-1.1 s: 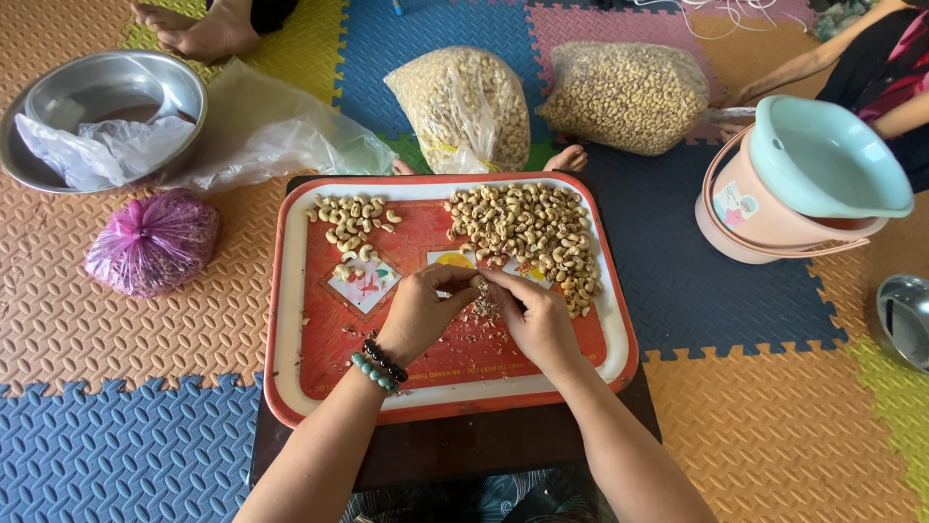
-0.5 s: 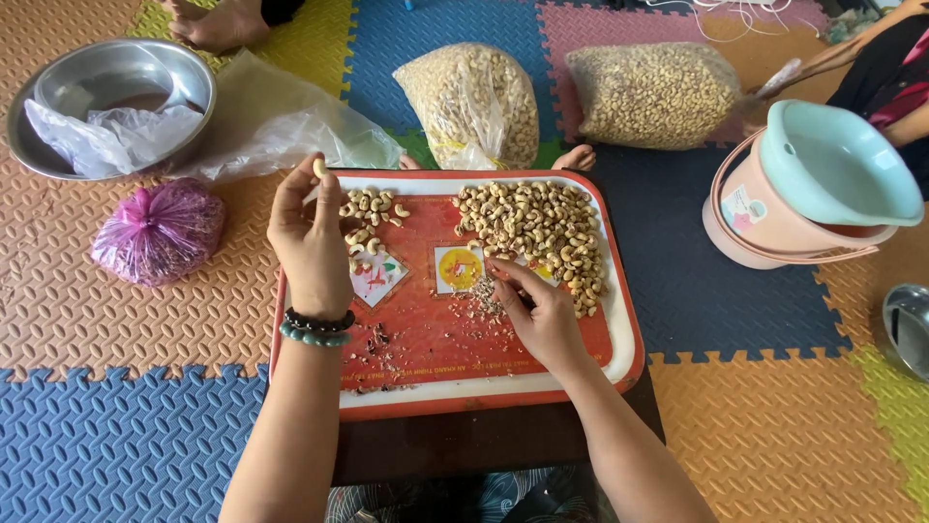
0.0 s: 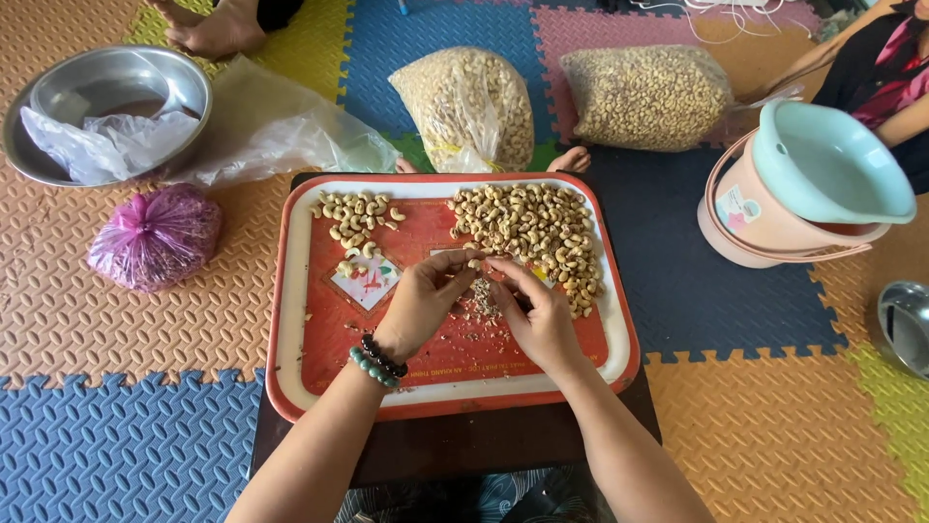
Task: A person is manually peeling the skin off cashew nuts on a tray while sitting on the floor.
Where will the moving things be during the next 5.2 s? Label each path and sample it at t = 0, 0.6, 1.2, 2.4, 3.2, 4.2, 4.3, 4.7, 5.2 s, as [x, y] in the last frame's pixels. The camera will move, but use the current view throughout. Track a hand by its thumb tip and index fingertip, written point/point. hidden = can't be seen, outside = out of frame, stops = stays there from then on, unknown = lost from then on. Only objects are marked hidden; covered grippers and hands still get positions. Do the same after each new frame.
left hand: [471, 272]/[473, 259] [468, 272]/[474, 268] [470, 272]/[476, 278] [467, 272]/[474, 268] [466, 273]/[472, 272] [467, 264]/[474, 273] [466, 266]/[471, 268] [483, 283]/[474, 268] [487, 286]/[475, 276]

